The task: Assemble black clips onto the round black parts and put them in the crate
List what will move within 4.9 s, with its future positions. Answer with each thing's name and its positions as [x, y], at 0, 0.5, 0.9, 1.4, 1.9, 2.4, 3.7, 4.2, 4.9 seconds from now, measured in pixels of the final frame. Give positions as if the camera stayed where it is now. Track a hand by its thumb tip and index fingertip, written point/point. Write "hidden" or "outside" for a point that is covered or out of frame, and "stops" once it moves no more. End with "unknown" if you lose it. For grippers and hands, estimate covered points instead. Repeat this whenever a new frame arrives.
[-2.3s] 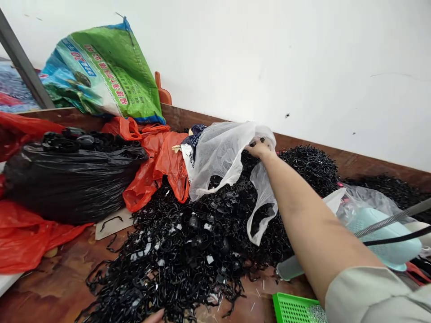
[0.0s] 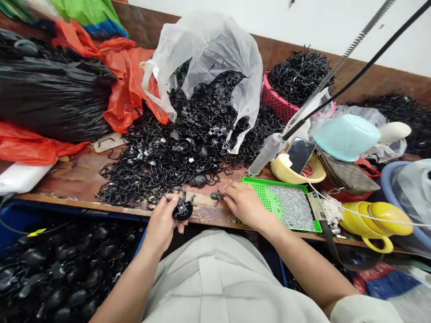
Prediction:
round black plastic part: [182, 210] [180, 207] [183, 209] [176, 204] [181, 207] [189, 211] [190, 210] [191, 211] [194, 214]
small black clip: [216, 196] [211, 202] [212, 193] [211, 192] [212, 204] [200, 204] [187, 204] [193, 206] [194, 209]
left hand: [180, 198]/[181, 200] [172, 193]/[181, 197] [163, 191]/[185, 195] [156, 187]/[179, 194] [165, 189]/[184, 196] [174, 192]/[195, 198] [193, 209]/[192, 199] [199, 214]/[191, 192] [201, 218]/[203, 207]
right hand: [225, 197]/[224, 196] [218, 206]/[212, 197] [215, 198]/[215, 195] [214, 198]/[210, 187] [220, 206]/[212, 192] [199, 218]/[197, 195] [209, 202]/[201, 192] [205, 205]/[204, 204] [199, 212]/[196, 206]

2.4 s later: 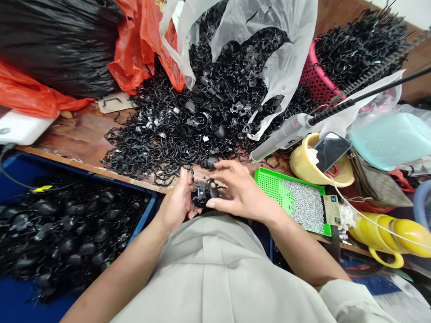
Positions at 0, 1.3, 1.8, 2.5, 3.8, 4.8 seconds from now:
round black plastic part: [201, 194] [202, 193] [202, 194] [205, 198] [259, 195] [258, 192]
small black clip: [213, 189] [199, 186] [205, 190] [206, 193] [256, 188] [254, 184]
gray electric screwdriver: [283, 137] [283, 137] [283, 137] [283, 137] [347, 137] [366, 199]
left hand: [186, 171]/[207, 181] [206, 193]/[204, 182] [210, 199]/[203, 174] [213, 204]/[214, 191] [267, 196]/[255, 186] [264, 189]/[252, 184]
right hand: [212, 204]/[211, 178] [224, 189]/[217, 177] [220, 191]/[218, 190] [213, 197]/[208, 190] [302, 168]/[311, 149] [315, 195]/[314, 189]

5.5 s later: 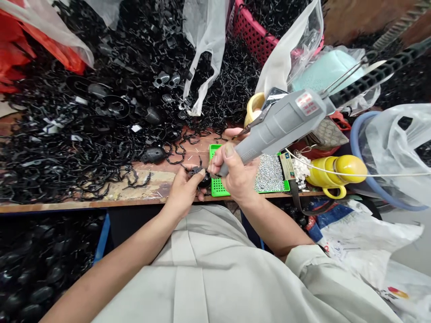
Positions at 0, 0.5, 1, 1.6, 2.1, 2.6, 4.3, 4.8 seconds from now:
round black plastic part: [199, 178] [200, 179] [204, 181] [205, 185] [204, 186] [204, 184] [150, 229] hidden
gray electric screwdriver: [276, 128] [280, 129] [288, 143] [307, 127] [268, 124] [294, 141] [212, 179] [181, 171]
left hand: [208, 171]/[198, 171] [207, 174]/[198, 171] [205, 169]/[200, 173] [206, 171]/[204, 175] [208, 173]/[204, 177] [207, 170]/[202, 173] [164, 235]/[162, 219] unknown
right hand: [223, 148]/[222, 139] [232, 151]/[228, 149] [251, 157]/[257, 151] [248, 143]/[242, 138] [221, 146]/[222, 141] [256, 154]/[260, 149] [227, 150]/[228, 136] [182, 167]/[190, 151]

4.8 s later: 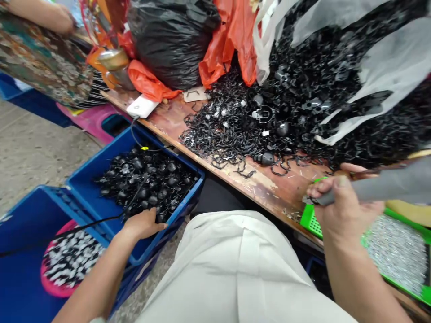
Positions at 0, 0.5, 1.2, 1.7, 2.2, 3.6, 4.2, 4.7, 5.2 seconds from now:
gray electric screwdriver: [384, 187] [388, 146] [412, 138] stops
small white plastic piece: hidden hidden hidden hidden [267, 143] [265, 178] [267, 179] [264, 174] [266, 177]
right hand: [338, 178]/[349, 168] [338, 168]/[365, 155] [268, 176]/[265, 168] [303, 172]/[297, 177] [278, 188]/[277, 184] [274, 180]/[271, 176] [276, 182]/[274, 182] stops

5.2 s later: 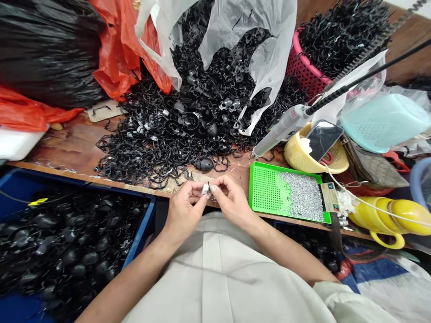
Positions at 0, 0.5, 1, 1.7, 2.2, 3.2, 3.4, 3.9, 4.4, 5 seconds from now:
round black plastic part: [205, 165] [205, 165] [204, 173] [204, 186] [183, 209] [190, 196] [189, 197] [175, 207] [171, 213] [194, 201]
small black clip: [209, 188] [205, 192] [225, 188] [211, 188] [182, 200] [189, 190] [188, 192] [173, 201] [167, 207] [191, 194]
small white plastic piece: [205, 188] [202, 189] [224, 190] [206, 187] hidden hidden hidden hidden hidden hidden
left hand: [210, 197]/[205, 187] [208, 194]/[208, 187] [214, 170]/[205, 162] [204, 191]/[200, 185] [186, 204]/[183, 201] [194, 197]/[190, 190] [192, 200]/[189, 191] [184, 205]/[177, 198] [176, 210]/[172, 204] [197, 199]/[194, 192]
right hand: [212, 188]/[212, 189] [209, 191]/[201, 189] [224, 190]/[225, 185] [209, 196]/[206, 182] [200, 199]/[191, 190] [199, 199]/[195, 187] [194, 203]/[191, 192] [189, 192]/[183, 187] [184, 190]/[187, 188] [206, 183]/[209, 184]

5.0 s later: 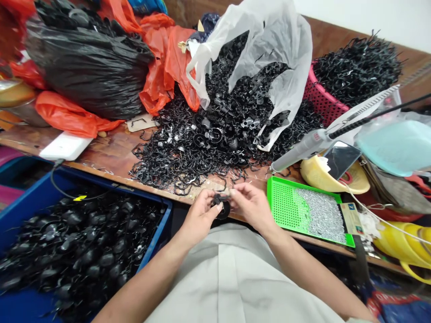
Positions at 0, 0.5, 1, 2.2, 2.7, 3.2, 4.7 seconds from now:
round black plastic part: [221, 207] [226, 210] [228, 210] [213, 197] [222, 198] [219, 199] hidden
small black clip: [218, 200] [224, 203] [227, 206] [212, 194] [221, 195] [218, 196] hidden
left hand: [224, 205]/[220, 198] [232, 208]/[227, 202] [228, 202]/[229, 202] [212, 186]/[210, 188] [219, 185]/[217, 188] [217, 186]/[215, 189] unknown
right hand: [233, 191]/[234, 193] [232, 200]/[239, 207] [232, 198]/[240, 207] [248, 171]/[252, 177] [232, 187]/[228, 182] [237, 181]/[237, 183] [253, 153]/[246, 149]

